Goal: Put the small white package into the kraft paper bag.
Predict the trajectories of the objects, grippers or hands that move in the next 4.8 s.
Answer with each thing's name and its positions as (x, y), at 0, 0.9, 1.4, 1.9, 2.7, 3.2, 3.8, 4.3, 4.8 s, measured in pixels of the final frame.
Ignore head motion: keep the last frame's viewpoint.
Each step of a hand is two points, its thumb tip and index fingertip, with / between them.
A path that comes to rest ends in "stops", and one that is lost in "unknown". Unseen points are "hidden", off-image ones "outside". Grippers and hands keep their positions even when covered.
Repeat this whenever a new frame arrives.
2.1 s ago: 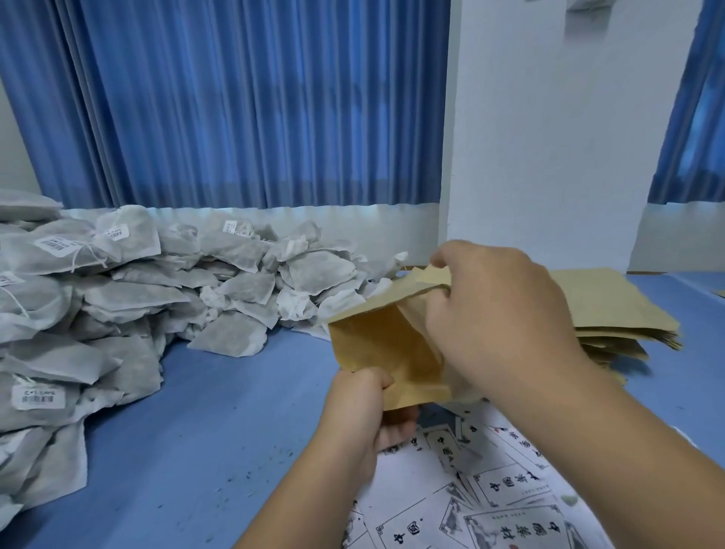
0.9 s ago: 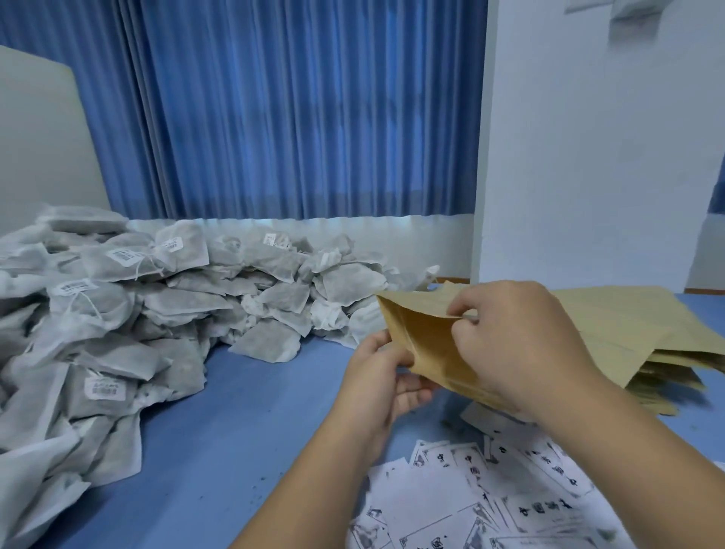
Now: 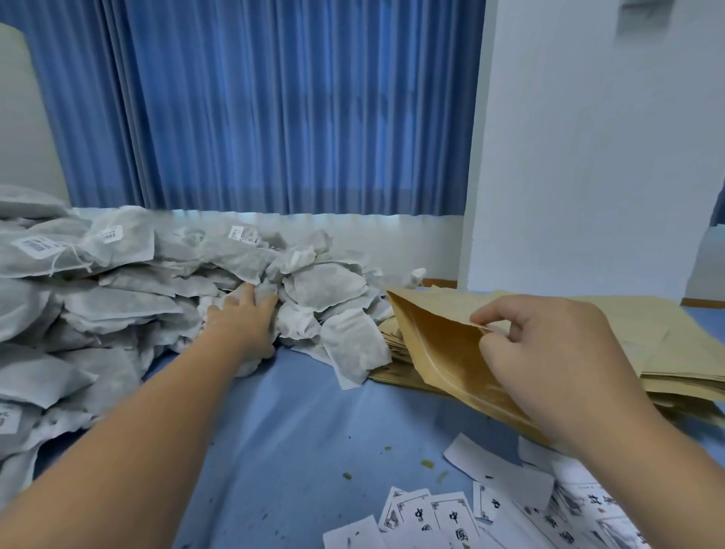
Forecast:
kraft paper bag: (521, 345) (530, 359) (519, 359) (530, 357) (528, 362) (517, 355) (519, 353) (531, 353) (532, 356)
small white package: (283, 323) (302, 392) (323, 378) (472, 390) (502, 360) (506, 376) (505, 357) stops
small white package: hidden hidden hidden hidden (309, 389) (309, 389) (309, 389) (361, 359) (359, 366)
left hand: (271, 339)/(274, 292) (264, 441)/(291, 395) (298, 411)/(317, 342) (460, 407)/(464, 368) (473, 361)/(472, 318) (478, 363)/(478, 340) (402, 335)/(421, 329) (336, 375)/(397, 325) (353, 370)/(354, 348)
right hand: (493, 336)/(461, 324) (498, 333)/(464, 320) (493, 337)/(459, 326) (488, 333)/(471, 331) (510, 315)/(487, 307) (520, 313)/(494, 308) (534, 322)/(510, 318) (533, 325)/(502, 311) (529, 322)/(501, 312)

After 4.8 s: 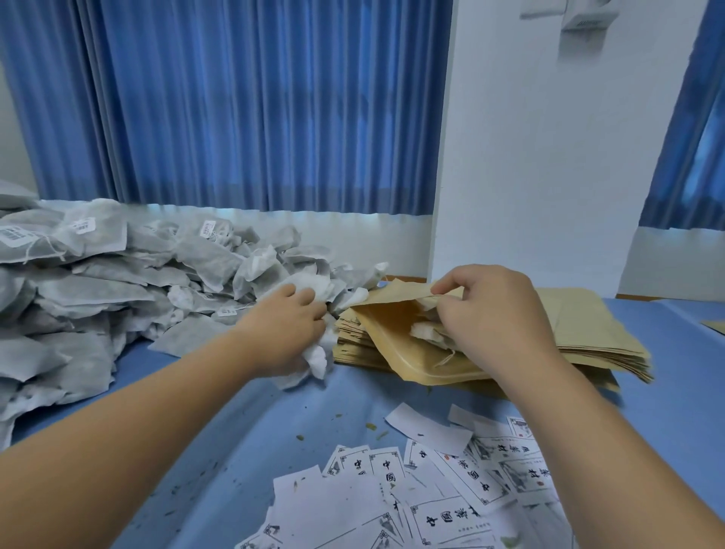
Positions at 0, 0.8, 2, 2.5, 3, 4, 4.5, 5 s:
kraft paper bag: (453, 331) (459, 332) (475, 326) (450, 330) (451, 334) (445, 330) (411, 343) (397, 355)
small white package: (315, 345) (354, 330) (432, 336) (412, 335) (413, 333) (410, 339) hidden hidden
small white package: (301, 283) (301, 283) (301, 283) (301, 283) (284, 314) (355, 362) (352, 338) (368, 332)
left hand: (311, 349)/(314, 331) (346, 351)/(356, 295) (419, 347)/(411, 338) (399, 343)/(413, 334) (295, 350)/(298, 336) (384, 371)/(384, 349) (365, 371)/(384, 360) (381, 399)/(389, 415)
right hand: (452, 303)/(430, 295) (447, 304)/(426, 300) (443, 281)/(419, 280) (428, 296)/(403, 291) (431, 307)/(407, 299) (423, 308)/(399, 300) (381, 308)/(356, 300) (355, 303)/(307, 288)

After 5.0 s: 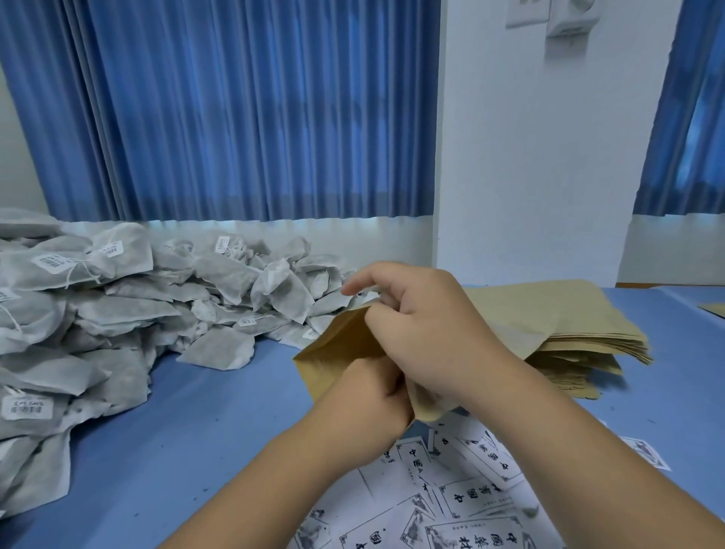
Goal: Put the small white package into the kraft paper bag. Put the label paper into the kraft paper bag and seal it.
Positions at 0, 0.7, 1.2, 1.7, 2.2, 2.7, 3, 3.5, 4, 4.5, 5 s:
kraft paper bag: (419, 351) (428, 325) (444, 327) (448, 324) (444, 328) (448, 322) (439, 324) (439, 331) (441, 329) (425, 330) (365, 369)
small white package: (399, 330) (417, 320) (439, 318) (444, 314) (442, 320) (445, 316) (434, 316) (422, 324) (421, 324) (420, 325) (347, 356)
white label paper: (452, 420) (452, 420) (452, 420) (458, 417) (449, 407) (440, 383) (433, 362) (420, 366) (415, 360) (409, 354) (338, 397)
left hand: (406, 391)/(414, 405) (431, 373)/(405, 410) (418, 431)/(440, 421) (414, 435)/(434, 423) (413, 438)/(440, 415) (407, 420)/(424, 416) (385, 364)/(401, 365) (359, 373)/(390, 366) (397, 330)/(399, 349) (379, 377)/(399, 330) (311, 389)/(314, 354)
right hand: (380, 306)/(338, 296) (444, 271)/(417, 259) (462, 278)/(434, 269) (467, 272)/(440, 265) (463, 278)/(436, 270) (469, 273)/(439, 265) (454, 275)/(425, 272) (439, 277)/(406, 274) (441, 273)/(408, 270) (433, 270)/(397, 239) (374, 318)/(327, 300)

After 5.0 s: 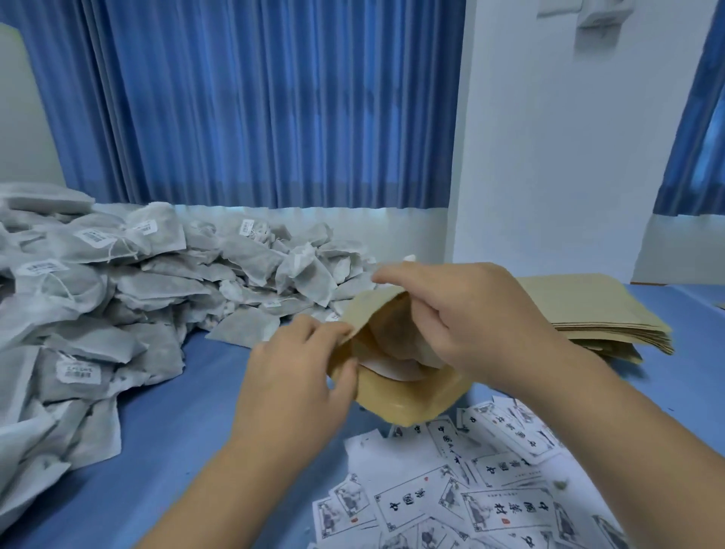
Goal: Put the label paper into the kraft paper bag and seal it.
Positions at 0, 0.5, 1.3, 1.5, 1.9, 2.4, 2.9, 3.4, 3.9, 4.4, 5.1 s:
kraft paper bag: (408, 345) (422, 383) (438, 408) (436, 406) (449, 403) (472, 380) (482, 373) (494, 388) (495, 391) (492, 397) (488, 401)
small white package: (399, 331) (426, 424) hidden hidden hidden hidden hidden hidden hidden hidden hidden
left hand: (354, 363)/(355, 331) (367, 406)/(437, 340) (458, 540)/(450, 445) (448, 529)/(426, 470) (455, 506)/(420, 474) (377, 388)/(367, 385) (367, 389)/(361, 381) (377, 416)/(375, 413) (386, 422)/(390, 421) (395, 445)/(403, 438) (424, 460)/(428, 460)
right hand: (422, 297)/(376, 278) (474, 420)/(459, 388) (494, 522)/(470, 488) (492, 521)/(486, 511) (547, 501)/(520, 487) (567, 444)/(556, 435) (590, 439)/(584, 435) (593, 439)/(582, 440) (593, 459)/(577, 446) (568, 470)/(559, 469) (545, 472)/(540, 478)

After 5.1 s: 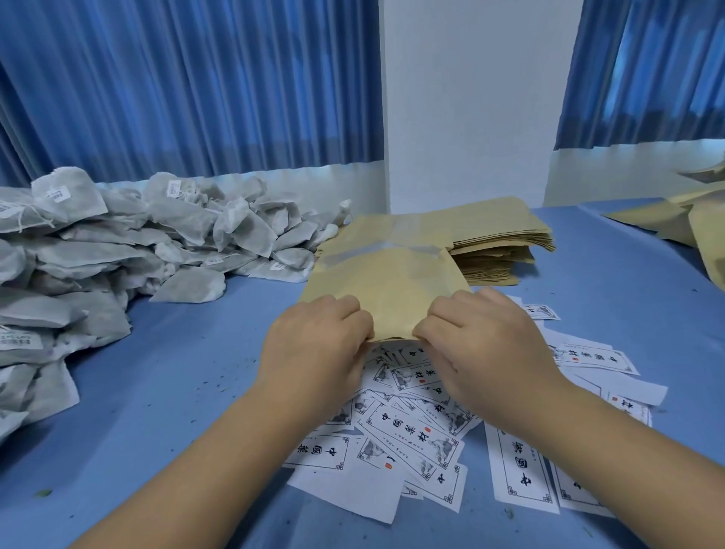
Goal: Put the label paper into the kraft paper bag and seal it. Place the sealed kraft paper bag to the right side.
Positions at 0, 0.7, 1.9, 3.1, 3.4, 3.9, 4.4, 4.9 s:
kraft paper bag: (385, 285) (383, 290) (389, 277) outside outside hidden hidden hidden
left hand: (352, 350)/(352, 346) (375, 347)/(373, 352) (287, 288)/(283, 270) (702, 256)/(697, 256) outside outside outside (583, 248)/(591, 246)
right hand: (441, 339)/(435, 341) (424, 342)/(422, 351) (467, 279)/(467, 278) outside outside outside outside (644, 280)/(633, 278)

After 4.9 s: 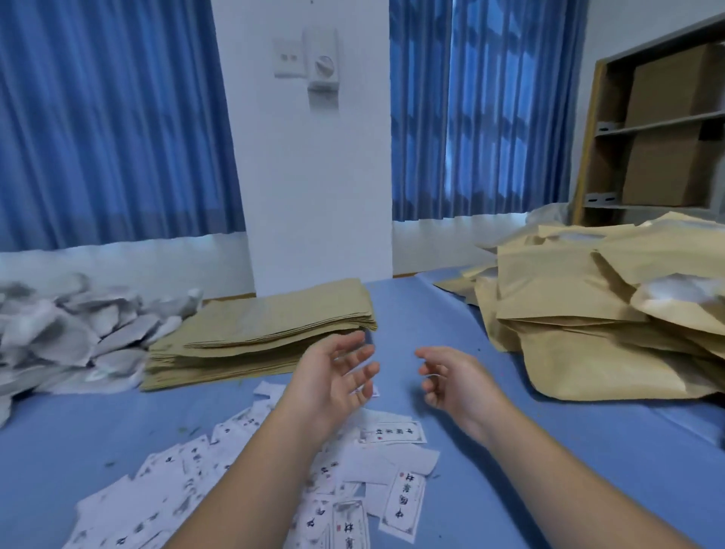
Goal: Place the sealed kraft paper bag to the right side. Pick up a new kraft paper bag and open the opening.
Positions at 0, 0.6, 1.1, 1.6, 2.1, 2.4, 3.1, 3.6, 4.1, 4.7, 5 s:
kraft paper bag: (278, 314) (278, 314) (289, 315) (284, 341) (256, 339) (238, 354) (257, 351) (259, 352) (256, 342) (243, 350) (246, 352)
left hand: (362, 343)/(369, 339) (178, 412)/(189, 402) (200, 416)/(212, 405) (228, 378)/(220, 351) (203, 394)/(215, 381) (172, 387)/(190, 373) (190, 366)/(195, 351) (212, 379)/(205, 362) (200, 382)/(199, 371) (184, 369)/(209, 362) (193, 374)/(209, 373)
right hand: (420, 358)/(414, 357) (280, 351)/(263, 321) (312, 340)/(294, 333) (237, 349)/(237, 356) (161, 322)/(182, 311) (134, 396)/(144, 387) (184, 392)/(187, 382) (199, 377)/(205, 378) (218, 383)/(210, 376) (187, 380)/(192, 381) (195, 380)/(195, 379)

